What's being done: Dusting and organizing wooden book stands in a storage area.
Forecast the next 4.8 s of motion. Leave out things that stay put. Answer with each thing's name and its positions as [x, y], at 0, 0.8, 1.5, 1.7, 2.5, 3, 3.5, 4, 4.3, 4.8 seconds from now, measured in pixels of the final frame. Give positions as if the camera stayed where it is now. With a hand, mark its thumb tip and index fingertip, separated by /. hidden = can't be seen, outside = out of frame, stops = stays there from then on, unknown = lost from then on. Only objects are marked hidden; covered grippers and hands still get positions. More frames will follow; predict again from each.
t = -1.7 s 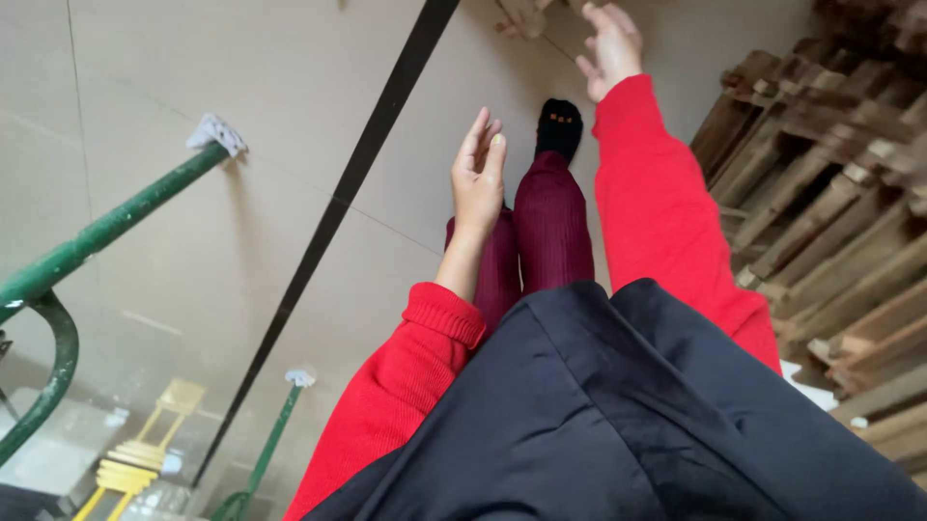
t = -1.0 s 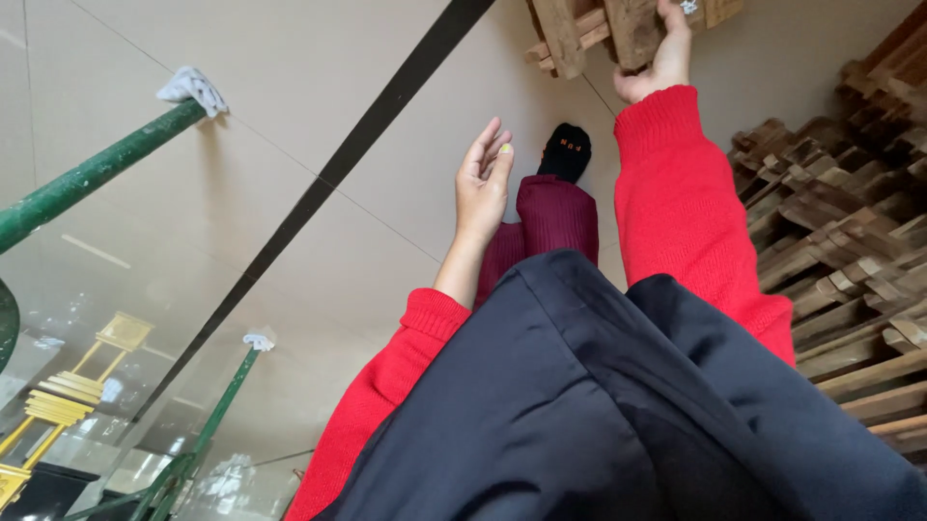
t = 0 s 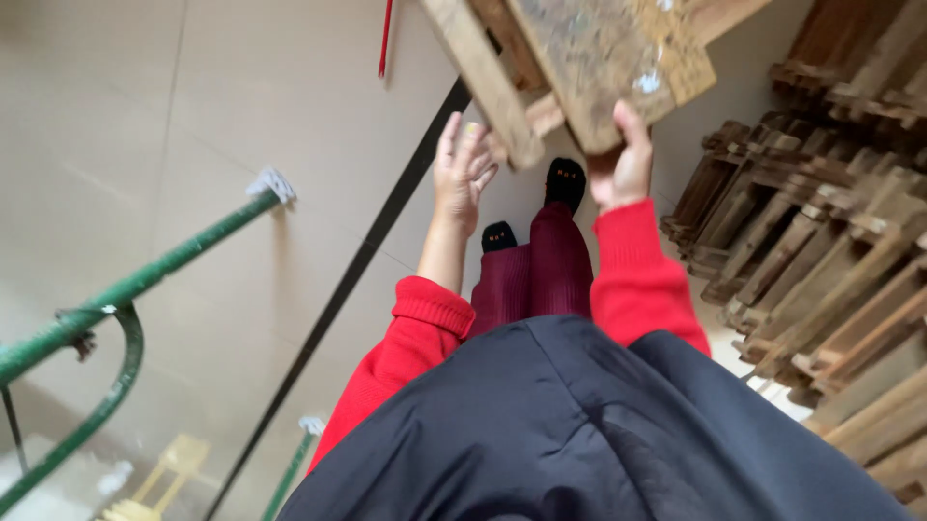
weathered gray-brown wooden book stand with white writing: [594, 61] [842, 308] outside outside outside outside stops
orange wooden book stand with black heart: hidden outside outside outside outside outside outside outside outside [542, 24]
left hand: [473, 133]/[456, 115] [654, 312]/[657, 202] outside outside outside outside [520, 45]/[479, 19] [464, 8]/outside outside outside
right hand: [621, 107]/[609, 90] [844, 491]/[872, 407] outside outside outside outside [706, 120]/[733, 119] [561, 82]/[563, 110] [583, 50]/[587, 49] [592, 64]/[607, 70]

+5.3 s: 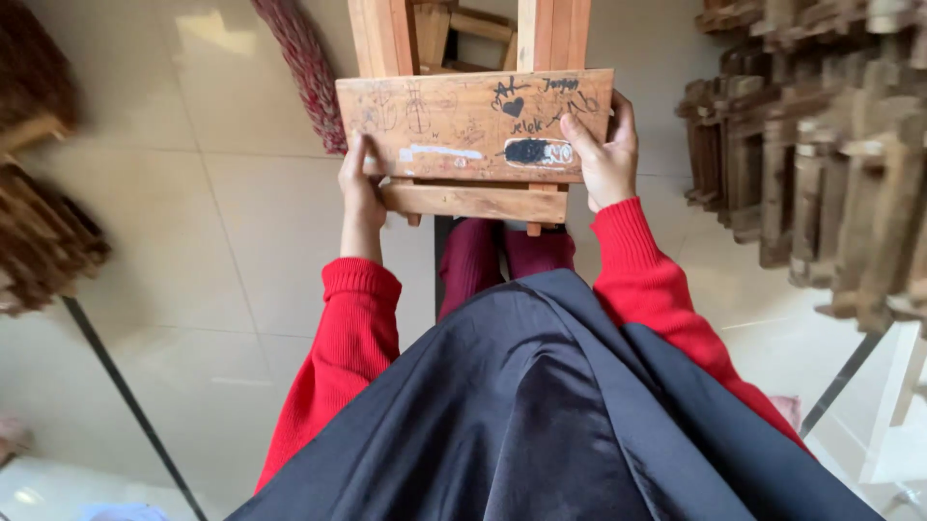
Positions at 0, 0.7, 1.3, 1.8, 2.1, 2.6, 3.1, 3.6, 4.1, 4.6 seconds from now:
orange wooden book stand with black heart: [475, 122] [695, 253] outside outside outside outside outside stops
light wooden book stand covered in handwriting: [466, 32] [466, 32] [466, 32] [466, 32] [466, 32] [466, 32] [466, 32] [466, 32] [466, 32] [463, 108]
left hand: [360, 138]/[363, 131] [423, 210]/[434, 181] outside outside outside outside [806, 232]/[850, 178] [401, 215]/[389, 188] [414, 167]/[388, 151] [419, 155]/[403, 144]
right hand: [568, 119]/[600, 88] [894, 351]/[920, 301] outside outside outside outside outside [733, 231]/[771, 214] [544, 158]/[549, 158] [520, 122]/[532, 124]

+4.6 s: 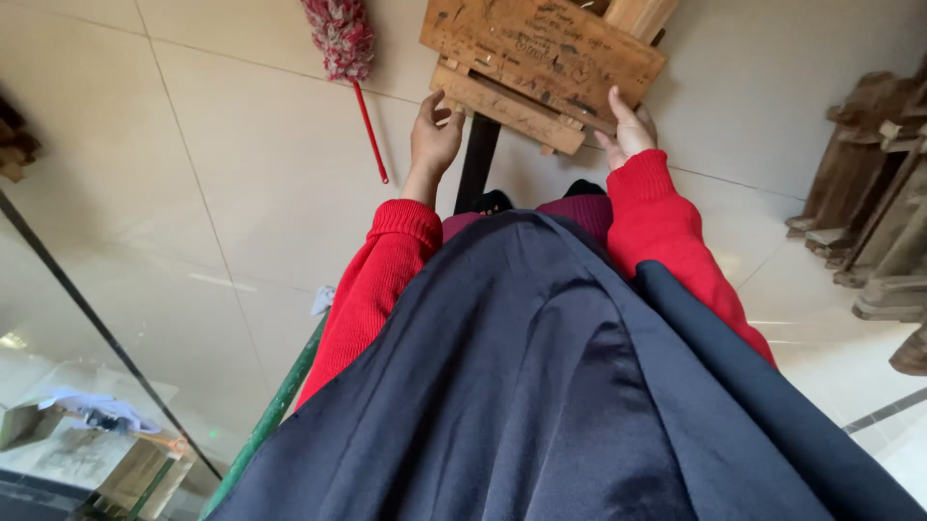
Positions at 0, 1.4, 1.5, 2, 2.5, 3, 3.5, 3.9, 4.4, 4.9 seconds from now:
light wooden book stand covered in handwriting: [542, 58] hidden hidden hidden hidden outside outside outside stops
left hand: [460, 112]/[438, 90] [441, 443]/[502, 335] outside unknown
right hand: [612, 89]/[620, 90] outside outside outside outside outside outside outside outside [595, 110]/[598, 108]

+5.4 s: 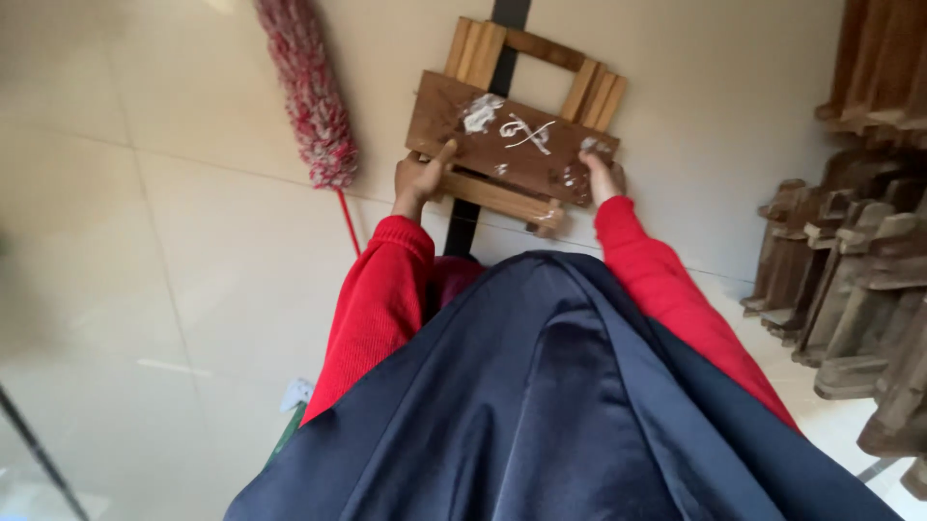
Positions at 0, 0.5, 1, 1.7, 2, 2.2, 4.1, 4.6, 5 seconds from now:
dark brown wooden book stand with white marks: [514, 133] [500, 194] hidden hidden hidden hidden hidden hidden hidden
left hand: [459, 144]/[432, 142] [396, 209]/[379, 216] outside/[221, 384] unknown
right hand: [585, 153]/[585, 150] [595, 200]/[611, 197] outside unknown

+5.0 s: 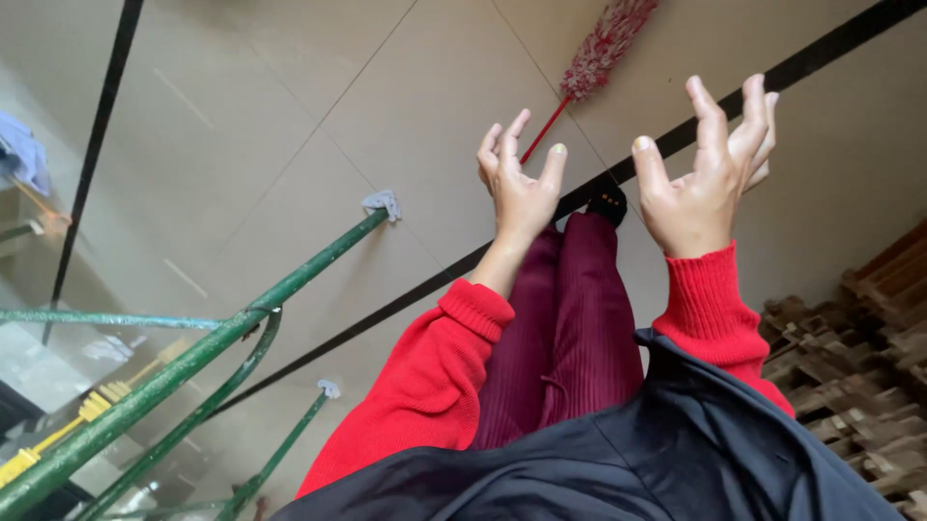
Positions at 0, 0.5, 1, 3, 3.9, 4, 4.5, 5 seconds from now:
red and white fluffy duster: [604, 51] [604, 51] [604, 51] [604, 51] [604, 51] [604, 51] [604, 51] [634, 0]
left hand: [563, 149]/[527, 112] [521, 126]/[492, 89] outside outside outside outside outside outside
right hand: [645, 148]/[692, 94] [556, 93]/[593, 35] outside outside outside outside outside [602, 63]/[645, 62]

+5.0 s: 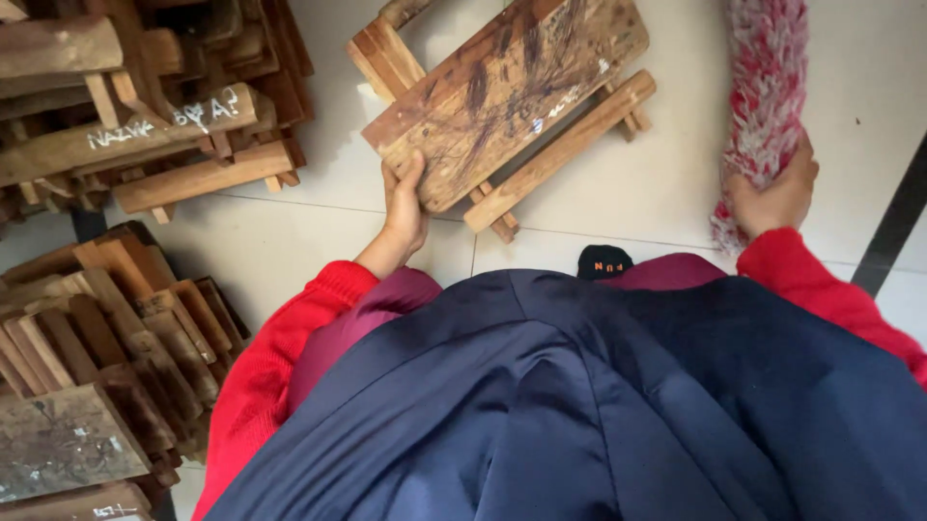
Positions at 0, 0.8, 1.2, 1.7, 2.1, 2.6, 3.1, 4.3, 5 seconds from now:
wooden book stand with purple scribbles: [507, 94] [499, 120] [505, 117] [541, 89] [538, 94] [535, 95] [537, 96] [523, 132] [521, 125]
red and white fluffy duster: [765, 94] [550, 63] [562, 71] [513, 155] [493, 203] [494, 203] [493, 180] [563, 73] [630, 95]
left hand: [417, 154]/[402, 140] [447, 172]/[428, 156] [409, 144]/[399, 123] [439, 196]/[439, 185] [429, 199]/[434, 189] [434, 202]/[441, 193] [434, 191]/[433, 183] [445, 200]/[438, 205] [436, 191]/[438, 190]
right hand: [738, 178]/[816, 133] [598, 107]/[612, 26] [652, 132]/[686, 72] [637, 199]/[636, 166] [608, 225]/[597, 193] [613, 213]/[601, 180] [615, 201]/[609, 172] [682, 144]/[692, 108] [657, 136]/[663, 98]

